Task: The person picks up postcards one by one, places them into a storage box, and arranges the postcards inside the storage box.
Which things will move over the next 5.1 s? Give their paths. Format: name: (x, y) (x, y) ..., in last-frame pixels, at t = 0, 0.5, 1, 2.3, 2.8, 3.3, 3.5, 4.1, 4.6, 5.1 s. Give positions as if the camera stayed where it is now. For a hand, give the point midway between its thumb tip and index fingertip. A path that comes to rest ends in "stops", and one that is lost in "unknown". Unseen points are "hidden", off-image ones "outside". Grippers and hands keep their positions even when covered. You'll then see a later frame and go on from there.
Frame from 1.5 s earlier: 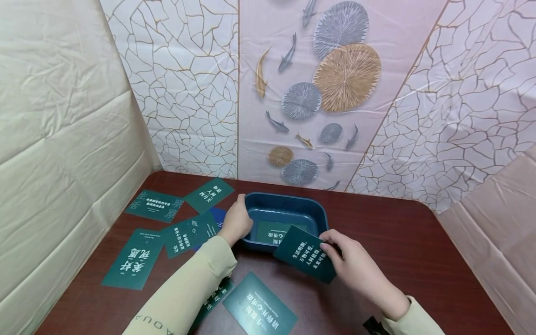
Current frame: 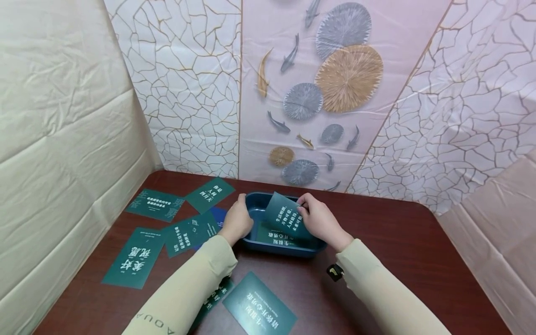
green postcard with four lines of white text: (286, 216) (281, 223) (276, 229) (275, 233) (275, 231) (282, 236) stops
right hand: (302, 206) (295, 211) (290, 219) (288, 225) (288, 225) (303, 205) (318, 199) (318, 206) stops

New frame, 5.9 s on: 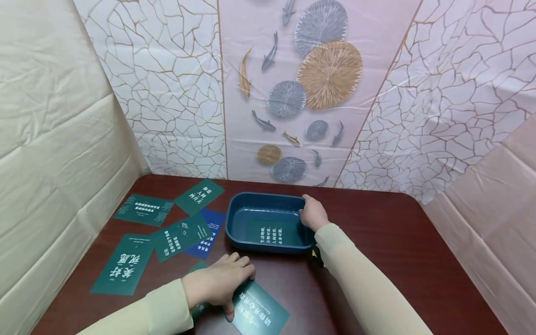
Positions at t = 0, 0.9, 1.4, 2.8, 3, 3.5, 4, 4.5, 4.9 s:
green postcard with two lines of white text: (258, 310) (258, 309) (258, 305) (264, 276) (265, 266) (265, 246) (260, 212) (262, 208) (266, 214)
left hand: (250, 298) (250, 296) (254, 289) (252, 258) (253, 251) (251, 234) (245, 208) (250, 205) (258, 209)

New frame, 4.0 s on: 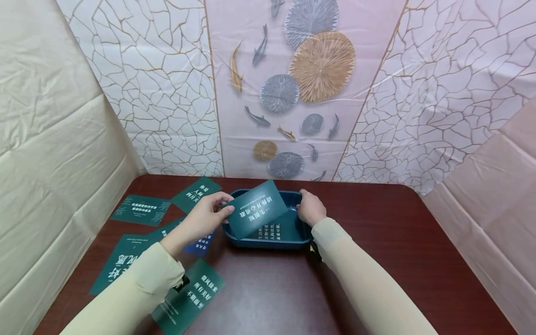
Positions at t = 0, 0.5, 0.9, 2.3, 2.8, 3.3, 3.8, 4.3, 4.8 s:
green postcard with two lines of white text: (255, 208) (258, 205) (262, 210) (270, 222) (272, 225) stops
left hand: (241, 205) (246, 202) (254, 206) (259, 208) (260, 211) (262, 215) (262, 217) (264, 216) (257, 211)

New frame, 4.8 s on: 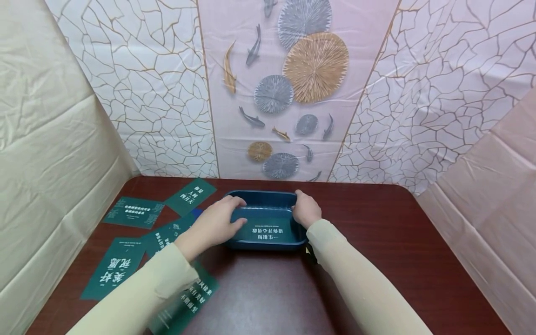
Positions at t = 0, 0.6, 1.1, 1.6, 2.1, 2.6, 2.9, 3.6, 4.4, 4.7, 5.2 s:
green postcard with three lines of white text: (186, 301) (186, 301) (180, 299) (181, 299) (181, 300) (182, 300) (182, 300) (186, 298) (197, 285) (203, 275) (229, 229)
left hand: (252, 213) (207, 257) (197, 271) (196, 272) (196, 276) (196, 276) (196, 276) (201, 277) (215, 262) (221, 253) (231, 214)

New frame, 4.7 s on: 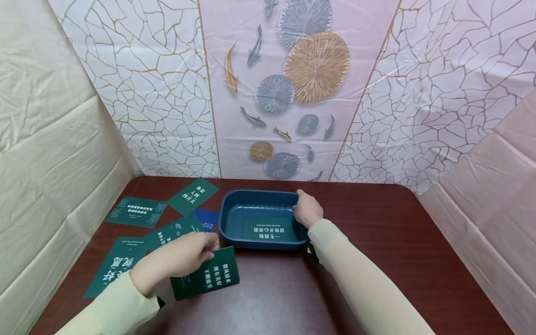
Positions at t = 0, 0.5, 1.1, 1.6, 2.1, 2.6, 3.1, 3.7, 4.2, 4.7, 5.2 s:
green postcard with three lines of white text: (204, 273) (231, 228) (257, 203) (263, 209) (262, 216) (264, 221) (267, 227) stops
left hand: (223, 252) (232, 213) (255, 190) (264, 197) (263, 205) (262, 211) (266, 216) (267, 219) (270, 221) (265, 215) (220, 208)

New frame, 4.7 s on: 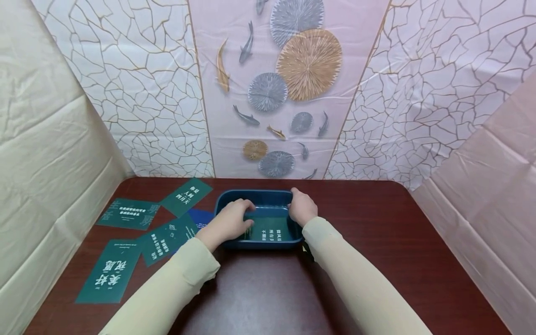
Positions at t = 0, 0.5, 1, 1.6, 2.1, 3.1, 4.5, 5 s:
green postcard with text and small drawing: (167, 239) (167, 239) (167, 239) (173, 233) (178, 232) (176, 234) (174, 211) (187, 188)
left hand: (260, 214) (214, 208) (185, 231) (175, 234) (176, 234) (176, 233) (174, 203) (182, 185)

